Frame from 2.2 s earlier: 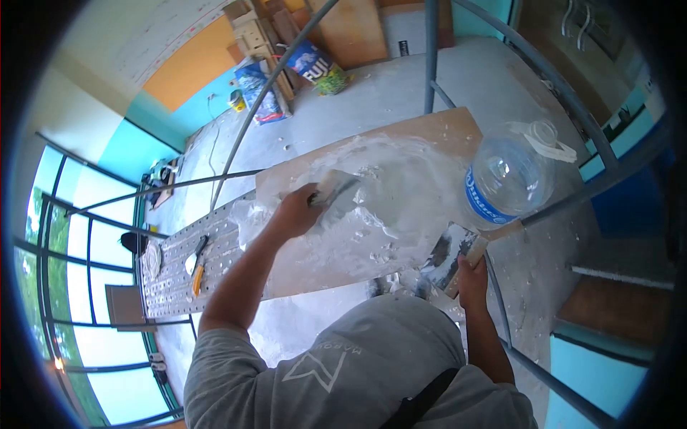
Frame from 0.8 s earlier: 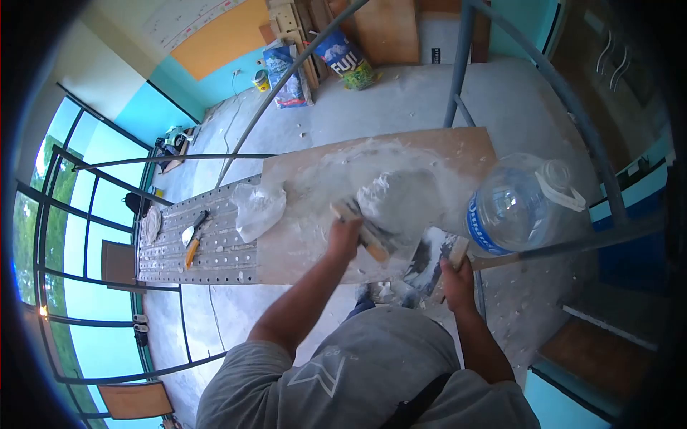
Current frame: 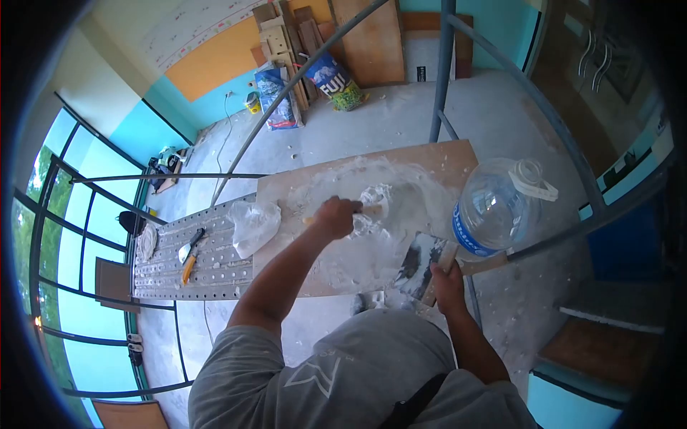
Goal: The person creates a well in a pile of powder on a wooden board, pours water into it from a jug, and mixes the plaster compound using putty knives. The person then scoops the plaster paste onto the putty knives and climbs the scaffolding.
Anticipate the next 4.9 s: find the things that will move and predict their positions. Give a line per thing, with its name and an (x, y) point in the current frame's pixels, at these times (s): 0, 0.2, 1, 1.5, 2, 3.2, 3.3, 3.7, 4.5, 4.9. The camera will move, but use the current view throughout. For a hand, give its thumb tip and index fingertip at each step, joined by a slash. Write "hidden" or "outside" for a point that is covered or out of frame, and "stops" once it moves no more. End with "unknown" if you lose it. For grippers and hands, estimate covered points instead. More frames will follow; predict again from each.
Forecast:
wide putty knife with pale wooden handle: (352, 212) (352, 216) (319, 239) (297, 219) (319, 239) (312, 270) (298, 278) (311, 284) (326, 230) (319, 265)
putty knife with dark stained blade: (425, 268) (419, 265) (360, 228) (379, 200) (362, 238) (378, 223) (388, 225) (362, 272) (375, 266) (369, 242)
left hand: (345, 219)/(357, 209) (330, 230)/(335, 215) (317, 251)/(313, 237) (287, 230)/(277, 216) (323, 219)/(320, 227) (309, 286)/(305, 274) (297, 290)/(292, 276) (314, 295)/(322, 281) (310, 214)/(313, 221) (319, 250)/(318, 256)
right hand: (434, 265)/(436, 254) (432, 259)/(432, 253) (374, 219)/(366, 216) (398, 195)/(383, 188) (375, 223)/(363, 230) (388, 212)/(386, 203) (391, 210)/(396, 200) (359, 261)/(369, 247) (390, 255)/(375, 257) (383, 226)/(368, 228)

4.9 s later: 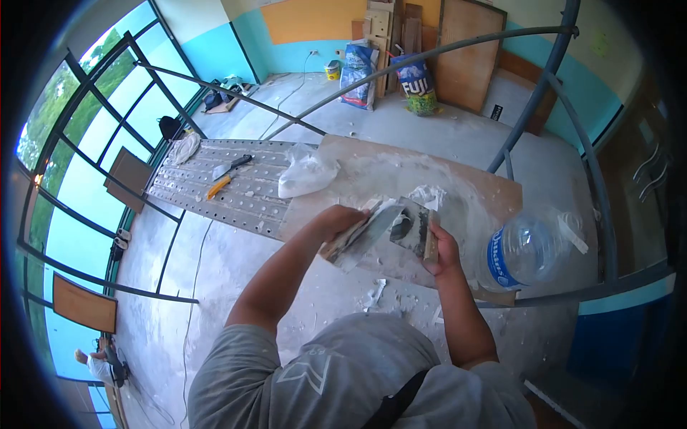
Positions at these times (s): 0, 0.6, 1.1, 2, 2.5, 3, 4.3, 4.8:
wide putty knife with pale wooden handle: (360, 231) (378, 221) (377, 221) (247, 233) (188, 249) (156, 191) hidden hidden
putty knife with dark stained blade: (414, 228) (420, 216) (432, 232) (283, 273) (205, 253) (166, 191) hidden (63, 112)
left hand: (367, 217)/(361, 223) (378, 234)/(378, 219) (374, 235)/(392, 222) (252, 244)/(258, 239) (206, 318)/(207, 311) (118, 269)/(115, 269) (41, 170)/(37, 171) (36, 175)/(35, 169)
right hand: (433, 221)/(419, 216) (437, 212)/(428, 209) (435, 224)/(439, 217) (296, 263)/(283, 256) (206, 247)/(206, 242) (166, 185)/(173, 182) (53, 97)/(56, 97) (60, 106)/(65, 109)

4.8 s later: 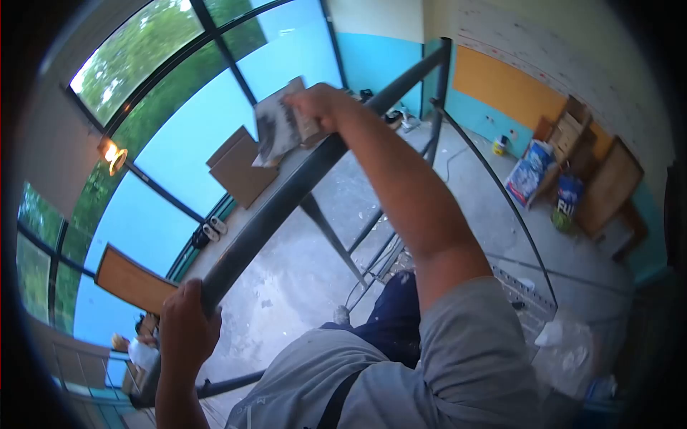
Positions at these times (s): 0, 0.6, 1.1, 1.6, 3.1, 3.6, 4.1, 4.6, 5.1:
wide putty knife with pale wooden handle: hidden (311, 85) (375, 51) (591, 43) hidden hidden (585, 359) (571, 366) (578, 364)
putty knife with dark stained blade: (286, 121) (284, 106) (347, 56) (623, 69) hidden hidden (584, 365) (571, 372) (577, 370)
clear plastic bag of white powder: (551, 334) (551, 334) (551, 334) (551, 334) (551, 334) (551, 334) (551, 334) (556, 336) (578, 333)
left hand: (213, 310)/(201, 293) (227, 310)/(204, 289) (246, 256)/(238, 253) (396, 69)/(385, 80) (627, 226)/(622, 218) (631, 297)/(629, 295) (572, 335)/(572, 328) (555, 342)/(555, 337) (584, 334)/(584, 330)
right hand: (280, 98)/(289, 112) (287, 83)/(287, 108) (359, 40)/(343, 58) (635, 70)/(625, 74) unknown

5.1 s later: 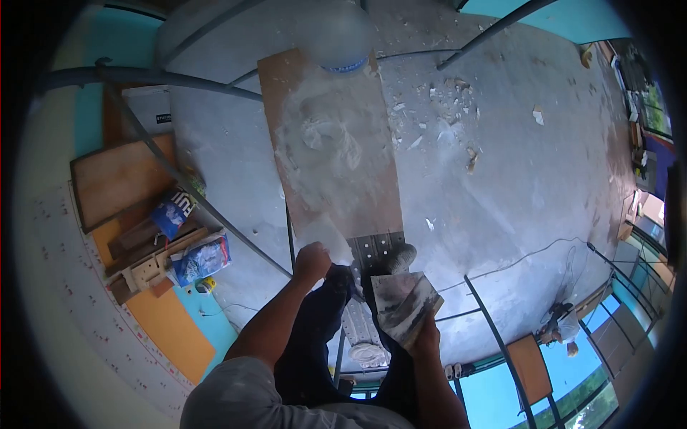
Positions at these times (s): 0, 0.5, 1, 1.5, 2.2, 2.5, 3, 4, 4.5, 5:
wide putty knife with pale wooden handle: (394, 289) (394, 281) (404, 275) (379, 299) (332, 199) (342, 167) (256, 168) hidden hidden hidden
putty knife with dark stained blade: (412, 312) (411, 307) (423, 300) (412, 334) (438, 312) (441, 303) (420, 321) hidden hidden hidden
clear plastic bag of white powder: (326, 240) (291, 135) (295, 75) stops
left hand: (327, 250)/(322, 253) (276, 133)/(273, 132) (301, 123)/(300, 124) (386, 341)/(386, 325) (326, 203)/(325, 204) (331, 169)/(330, 166) (227, 188)/(232, 154) unknown
right hand: (434, 309)/(412, 300) (437, 303)/(415, 292) (444, 298)/(427, 288) (443, 335)/(415, 319) (461, 310)/(441, 300) (465, 299)/(444, 288) (444, 325)/(421, 309) unknown

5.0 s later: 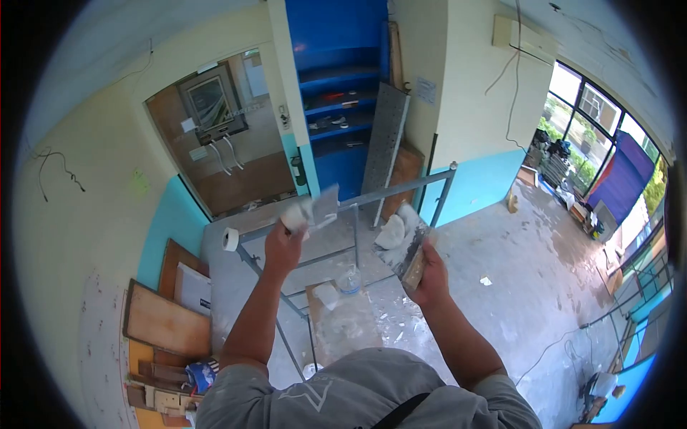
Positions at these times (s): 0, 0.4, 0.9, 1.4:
wide putty knife with pale wooden handle: (312, 211) (308, 232) (280, 251) (319, 249)
putty knife with dark stained blade: (406, 247) (343, 269) (371, 231) (384, 242)
left hand: (297, 230)/(299, 217) (294, 218)/(304, 220) (276, 244)/(269, 241) (320, 261)/(316, 245)
right hand: (424, 240)/(405, 232) (359, 255)/(342, 254) (388, 230)/(371, 222) (398, 234)/(383, 225)

